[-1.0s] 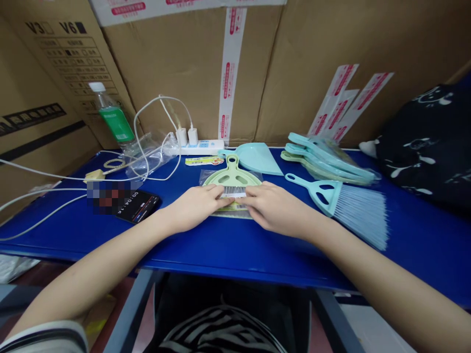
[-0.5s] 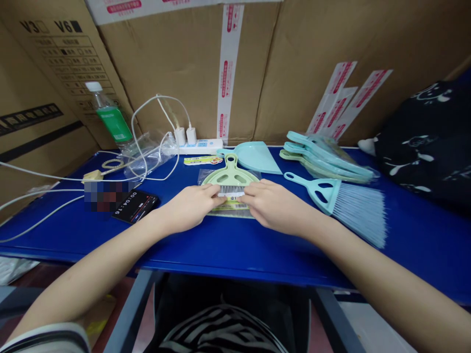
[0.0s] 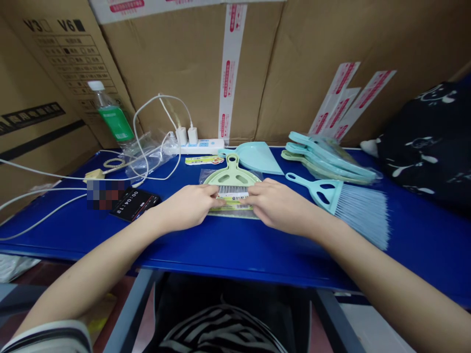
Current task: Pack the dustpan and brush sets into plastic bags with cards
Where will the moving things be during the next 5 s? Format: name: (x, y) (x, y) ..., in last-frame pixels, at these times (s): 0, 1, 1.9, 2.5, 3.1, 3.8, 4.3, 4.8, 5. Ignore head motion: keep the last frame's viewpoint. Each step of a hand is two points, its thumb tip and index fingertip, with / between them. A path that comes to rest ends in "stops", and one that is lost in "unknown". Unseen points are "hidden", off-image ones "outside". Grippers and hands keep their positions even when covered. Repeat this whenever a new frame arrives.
left hand: (205, 204)/(222, 207) (196, 198)/(210, 203) (200, 196)/(198, 204) (198, 199)/(203, 191) (197, 200)/(203, 193) (200, 197)/(200, 193) (202, 194)/(200, 191) stops
right hand: (252, 205)/(243, 209) (268, 202)/(256, 211) (264, 201)/(272, 210) (267, 201)/(261, 196) (268, 204)/(261, 197) (259, 192)/(258, 193) (251, 195)/(257, 194) (254, 193)/(263, 191) (258, 192)/(267, 191)

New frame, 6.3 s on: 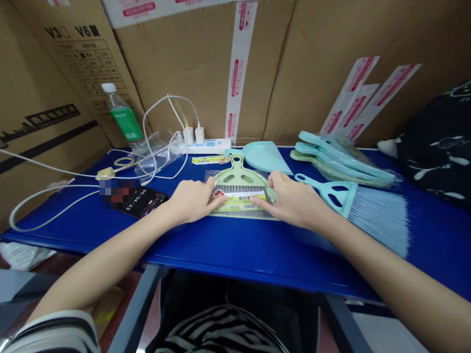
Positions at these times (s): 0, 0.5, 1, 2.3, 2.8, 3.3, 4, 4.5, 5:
green dustpan and brush set in clear bag: (239, 189) (239, 190) (239, 190) (240, 190) (241, 190) (241, 188) (245, 190) (240, 182) (241, 180)
left hand: (225, 196)/(208, 189) (233, 199)/(212, 182) (222, 196)/(212, 182) (207, 200)/(210, 195) (210, 190)/(206, 187) (213, 189)/(206, 189) (223, 201)/(216, 207) (222, 207)/(221, 210) (221, 206)/(223, 209)
right hand: (250, 196)/(266, 189) (235, 197)/(251, 188) (245, 199)/(256, 187) (276, 206)/(261, 195) (267, 185)/(266, 177) (261, 188)/(258, 172) (266, 172)/(260, 168) (257, 180)/(247, 172) (250, 191)/(246, 173)

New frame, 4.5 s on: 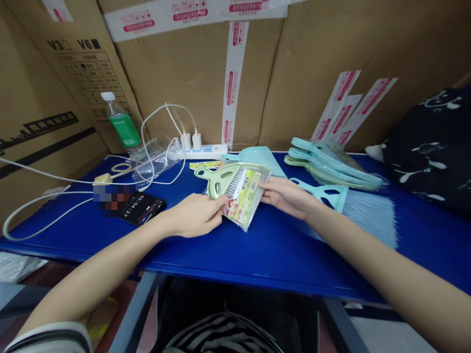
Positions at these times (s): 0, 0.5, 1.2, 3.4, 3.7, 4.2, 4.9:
green dustpan and brush set in clear bag: (237, 187) (239, 185) (243, 184) (352, 151) (348, 145) (343, 145) (360, 145)
left hand: (220, 212)/(219, 215) (218, 211)/(220, 214) (215, 206)/(218, 208) (213, 201)/(214, 204) stops
right hand: (253, 185)/(244, 178) (247, 196)/(242, 178) (248, 200)/(243, 172) (352, 141)/(341, 155) (316, 149)/(314, 145) (314, 154)/(318, 143) (311, 167)/(311, 149)

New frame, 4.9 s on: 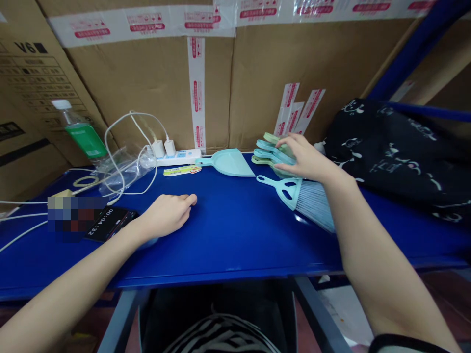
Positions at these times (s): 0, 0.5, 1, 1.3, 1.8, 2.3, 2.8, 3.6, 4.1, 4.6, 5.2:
light blue dustpan: (230, 163) (230, 163) (230, 163) (231, 162) (232, 170) (231, 188) (228, 193) (229, 196) (232, 201) stops
light blue hand brush: (299, 195) (299, 195) (299, 195) (298, 198) (297, 198) (296, 198) (289, 199) (271, 200) (251, 203) (239, 204) (232, 204)
left hand: (186, 208)/(189, 210) (197, 207)/(201, 208) (219, 191)/(226, 186) (224, 182)/(231, 178) (225, 184)/(228, 187) (214, 202)/(216, 207) (212, 209)/(211, 215) (221, 218)/(224, 222) (229, 224)/(229, 228) (232, 228)/(235, 228) (233, 229)/(237, 230)
right hand: (271, 166)/(269, 150) (270, 178)/(262, 164) (264, 185)/(260, 170) (266, 185)/(260, 176) (267, 182)/(266, 182) (265, 183)/(266, 185) (257, 185)/(258, 187) (242, 186)/(238, 185) (226, 195)/(222, 194) (212, 198)/(209, 197) (216, 204)/(205, 200)

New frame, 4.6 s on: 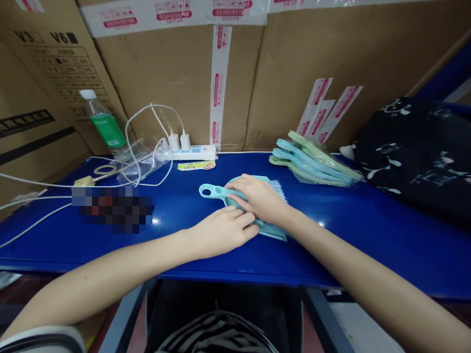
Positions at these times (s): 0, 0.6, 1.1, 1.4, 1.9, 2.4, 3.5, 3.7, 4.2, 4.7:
light blue dustpan: (252, 203) (251, 203) (250, 204) (249, 204) (248, 203) (247, 204) (241, 206) stops
light blue hand brush: (258, 204) (252, 203) (250, 203) (249, 203) (248, 202) (246, 203) (239, 205) stops
left hand: (246, 229)/(249, 228) (247, 229)/(251, 230) (248, 227)/(252, 229) (247, 226)/(251, 229) (248, 223)/(249, 226) (214, 201)/(215, 201) (210, 191)/(209, 198) (210, 191)/(210, 199) (210, 194)/(211, 198) (213, 194)/(209, 198)
right hand: (226, 195)/(223, 194) (231, 201)/(220, 197) (235, 203)/(218, 197) (232, 203)/(214, 198) (235, 205)/(215, 195) (231, 204)/(213, 197) (228, 216)/(216, 195) (230, 216)/(214, 195) stops

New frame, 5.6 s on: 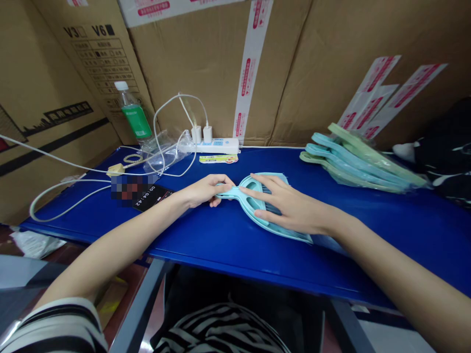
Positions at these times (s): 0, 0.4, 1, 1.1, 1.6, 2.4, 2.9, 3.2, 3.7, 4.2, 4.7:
light blue dustpan: (267, 204) (266, 204) (259, 203) (257, 202) (251, 202) (247, 201) stops
light blue hand brush: (264, 202) (263, 202) (255, 201) (253, 200) (248, 200) (244, 199) stops
left hand: (237, 188)/(233, 192) (232, 189)/(232, 192) (221, 186)/(223, 192) (219, 186)/(221, 191) (215, 186)/(216, 190) (208, 185)/(212, 188) (209, 185)/(212, 188) (212, 184)/(218, 184) (220, 177)/(222, 178) (216, 166)/(216, 173) (219, 167)/(217, 166)
right hand: (252, 214)/(236, 192) (251, 215)/(237, 193) (261, 203)/(245, 186) (262, 201)/(248, 188) (265, 194)/(262, 201) (267, 192)/(261, 198) (269, 192)/(260, 198) (267, 193)/(258, 200) (263, 192)/(257, 197) (265, 193)/(262, 200) (268, 191)/(260, 198)

